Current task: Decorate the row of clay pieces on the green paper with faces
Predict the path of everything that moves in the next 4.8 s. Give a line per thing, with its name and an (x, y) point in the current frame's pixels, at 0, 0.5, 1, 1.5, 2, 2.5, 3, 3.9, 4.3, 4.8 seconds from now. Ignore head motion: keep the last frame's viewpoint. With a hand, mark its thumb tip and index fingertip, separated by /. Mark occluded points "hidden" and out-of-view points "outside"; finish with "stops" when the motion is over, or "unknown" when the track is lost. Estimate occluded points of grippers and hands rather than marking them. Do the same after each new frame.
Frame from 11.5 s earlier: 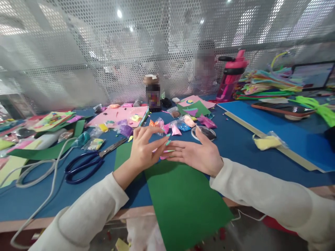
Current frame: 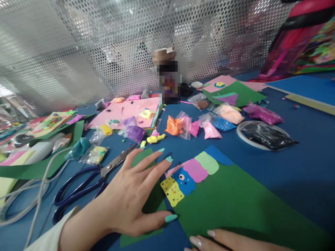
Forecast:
large green paper with clay row: (236, 206) (236, 206) (236, 206) (249, 220) (249, 241) (237, 233) stops
bag of peach clay: (229, 114) (229, 114) (229, 114) (229, 114) (229, 114) (229, 114) (229, 114) (230, 113) (227, 124) (214, 182)
left hand: (167, 214)/(171, 165) (168, 210)/(169, 163) (162, 197)/(172, 182) unknown

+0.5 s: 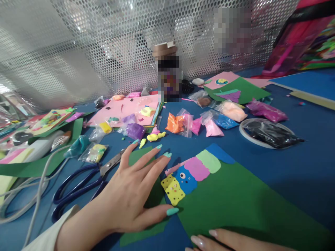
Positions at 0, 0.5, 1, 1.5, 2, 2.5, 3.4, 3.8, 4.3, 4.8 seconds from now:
large green paper with clay row: (236, 206) (236, 206) (250, 219) (250, 240) (238, 231) stops
bag of peach clay: (232, 111) (232, 111) (232, 111) (232, 111) (232, 111) (232, 111) (232, 111) (231, 122) (218, 185) (221, 160)
left hand: (169, 209)/(169, 161) (163, 196)/(173, 181) unknown

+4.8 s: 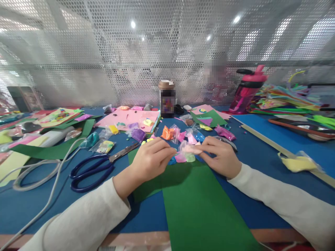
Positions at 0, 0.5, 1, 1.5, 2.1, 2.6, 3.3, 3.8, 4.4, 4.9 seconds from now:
bag of peach clay: (191, 149) (208, 130) stops
left hand: (174, 153)/(175, 153) (178, 159)/(173, 158) (189, 172)/(192, 164) (185, 168)/(190, 164) (185, 167)/(189, 167) (184, 168)/(180, 171) (183, 161)/(174, 162) (185, 177)/(193, 160) (190, 167)/(197, 163) (192, 178)/(194, 181)
right hand: (198, 148)/(192, 150) (210, 131)/(207, 127) (191, 168)/(198, 180) (191, 164)/(190, 170) (189, 168)/(194, 180) (193, 157)/(189, 163) (195, 154)/(205, 170) (192, 156)/(198, 172) (190, 170)/(191, 177) (197, 172)/(203, 185)

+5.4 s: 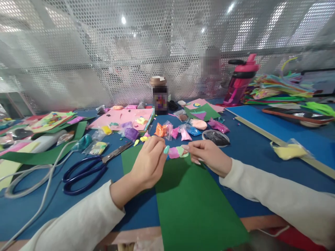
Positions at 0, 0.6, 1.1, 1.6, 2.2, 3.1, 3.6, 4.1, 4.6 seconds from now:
left hand: (167, 150)/(170, 155) (173, 155)/(175, 155) (179, 162)/(179, 162) (171, 154)/(176, 152) (172, 157)/(174, 157) (171, 154)/(173, 156) stops
right hand: (182, 148)/(187, 158) (182, 152)/(182, 163) (179, 164)/(180, 167) (183, 155)/(181, 159) (186, 142)/(184, 153) (187, 144)/(189, 158) (187, 144)/(188, 158) stops

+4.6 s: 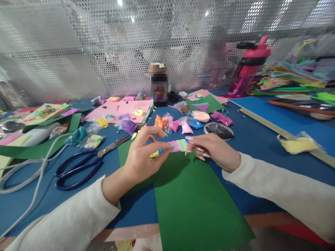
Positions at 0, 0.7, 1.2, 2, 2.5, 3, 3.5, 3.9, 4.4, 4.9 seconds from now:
large green paper with clay row: (195, 192) (195, 192) (184, 193) (176, 188) stops
left hand: (168, 147)/(172, 148) (171, 148)/(171, 148) (168, 148)/(169, 148) (166, 157)/(170, 157) (166, 157)/(169, 157) (161, 168)/(169, 158) (163, 171)/(171, 155) (165, 174)/(172, 155) stops
right hand: (186, 138)/(187, 155) (184, 144)/(189, 160) (182, 154)/(197, 169) (185, 180)/(207, 199) (187, 181)/(204, 192) (187, 184)/(201, 194) (185, 185)/(203, 195) (185, 183)/(204, 197) (185, 185)/(202, 196) (186, 182)/(206, 199)

